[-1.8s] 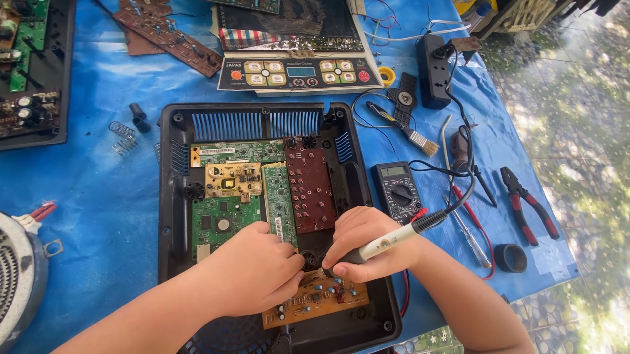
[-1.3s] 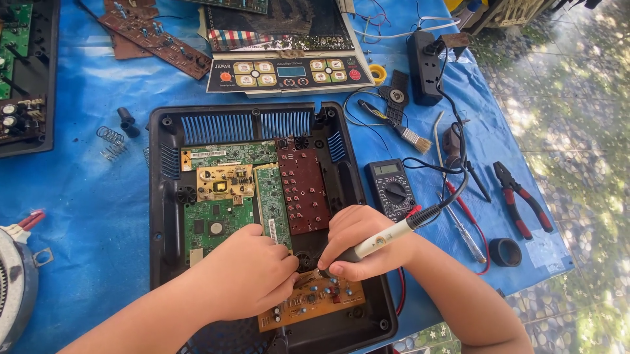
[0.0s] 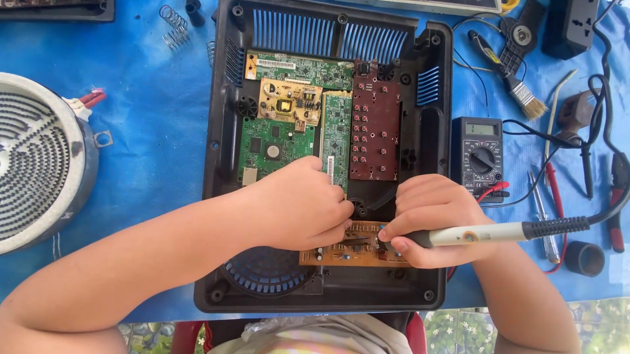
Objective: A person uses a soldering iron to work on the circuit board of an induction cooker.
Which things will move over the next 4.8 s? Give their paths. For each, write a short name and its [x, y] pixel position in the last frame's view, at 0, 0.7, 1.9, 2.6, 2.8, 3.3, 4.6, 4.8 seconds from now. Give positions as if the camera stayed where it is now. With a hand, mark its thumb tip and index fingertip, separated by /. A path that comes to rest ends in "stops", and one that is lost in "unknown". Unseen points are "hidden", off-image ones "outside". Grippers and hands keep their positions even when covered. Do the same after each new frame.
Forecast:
white and grey soldering iron: [448, 237] [436, 265] [430, 260] [429, 264] [433, 261] [431, 260] [441, 254] [433, 251]
right hand: [390, 240]/[384, 245] [381, 263]/[371, 259] [377, 254]/[368, 253] [376, 259]/[366, 255] [381, 253]/[371, 251] [379, 252]/[369, 250] [387, 244]/[378, 248] [383, 241]/[374, 243]

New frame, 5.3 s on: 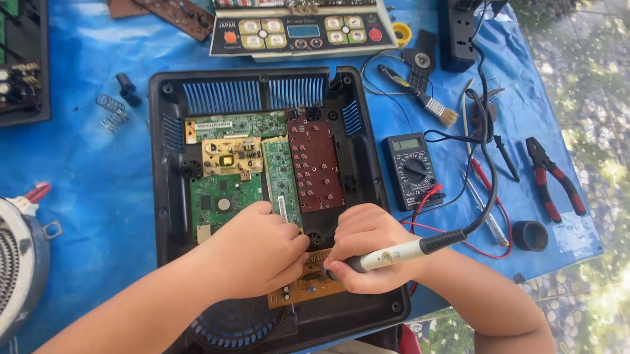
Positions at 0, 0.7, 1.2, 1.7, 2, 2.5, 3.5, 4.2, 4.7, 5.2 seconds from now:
left hand: [309, 257]/[274, 261] [309, 261]/[276, 265] [310, 261]/[278, 266] [307, 261]/[276, 265] [307, 261]/[276, 265] [306, 261]/[275, 266] [309, 263]/[270, 271] [298, 256]/[277, 261] stops
right hand: [328, 263]/[335, 270] [329, 264]/[342, 272] [329, 265]/[340, 274] [329, 265]/[343, 271] [329, 267]/[340, 271] [329, 265]/[343, 272] [327, 271]/[331, 278] [337, 262]/[335, 272] stops

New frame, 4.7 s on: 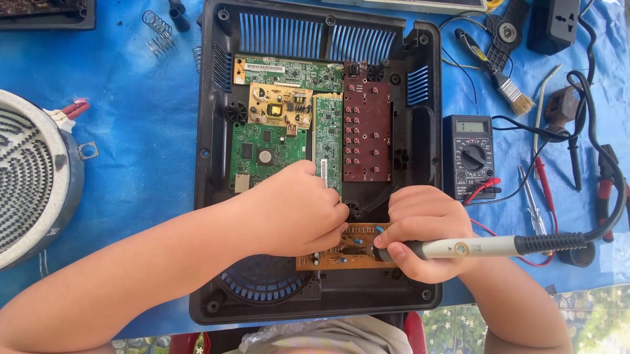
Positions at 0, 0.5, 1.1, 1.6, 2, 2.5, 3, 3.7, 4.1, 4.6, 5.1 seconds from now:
right hand: [390, 246]/[380, 249] [388, 243]/[379, 249] [392, 238]/[381, 246] [393, 241]/[384, 248] [392, 242]/[384, 249] [391, 244]/[383, 249] [392, 239]/[388, 249] [398, 239]/[391, 248] stops

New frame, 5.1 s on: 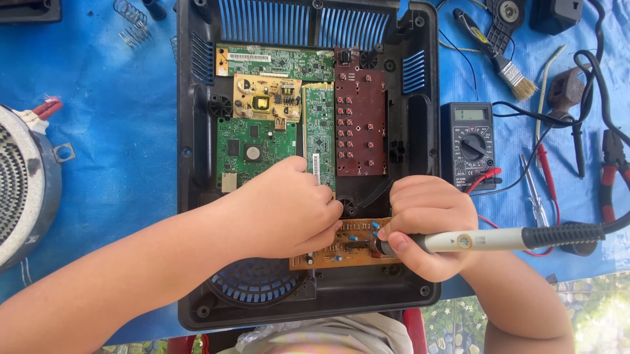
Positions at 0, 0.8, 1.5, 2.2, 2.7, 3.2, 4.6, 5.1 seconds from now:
white and grey soldering iron: [441, 242] [441, 243] [440, 245] [447, 240] [442, 239] [457, 223] [474, 119] [448, 104]
left hand: [331, 224]/[314, 218] [334, 224]/[313, 219] [332, 226]/[313, 219] [334, 225]/[314, 218] [334, 224]/[313, 218] [334, 226]/[314, 218] [334, 181]/[305, 190] [305, 152]/[312, 129]
right hand: [394, 237]/[387, 244] [392, 238]/[387, 245] [391, 237]/[385, 247] [397, 233]/[395, 246] [393, 231]/[395, 245] [409, 215]/[413, 238] [495, 85]/[447, 125] [406, 102]/[395, 130]

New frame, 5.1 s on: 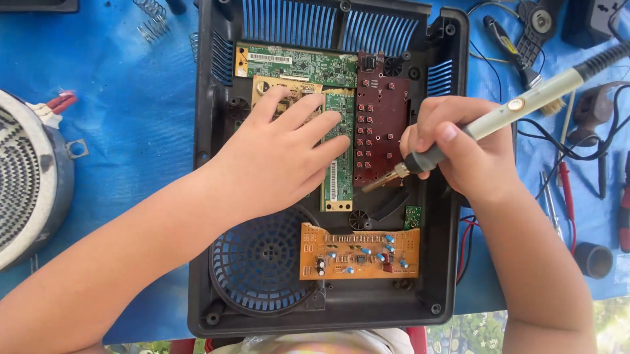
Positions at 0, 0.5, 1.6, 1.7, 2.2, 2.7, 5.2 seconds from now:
white and grey soldering iron: [479, 129] [445, 143] [442, 143] [441, 143] [442, 141] [441, 143] [444, 135]
right hand: [438, 125]/[422, 149] [398, 139]/[393, 161] [396, 139]/[391, 161] [396, 139]/[391, 161] [397, 138]/[391, 161] [396, 140]/[390, 163] [399, 130]/[389, 151]

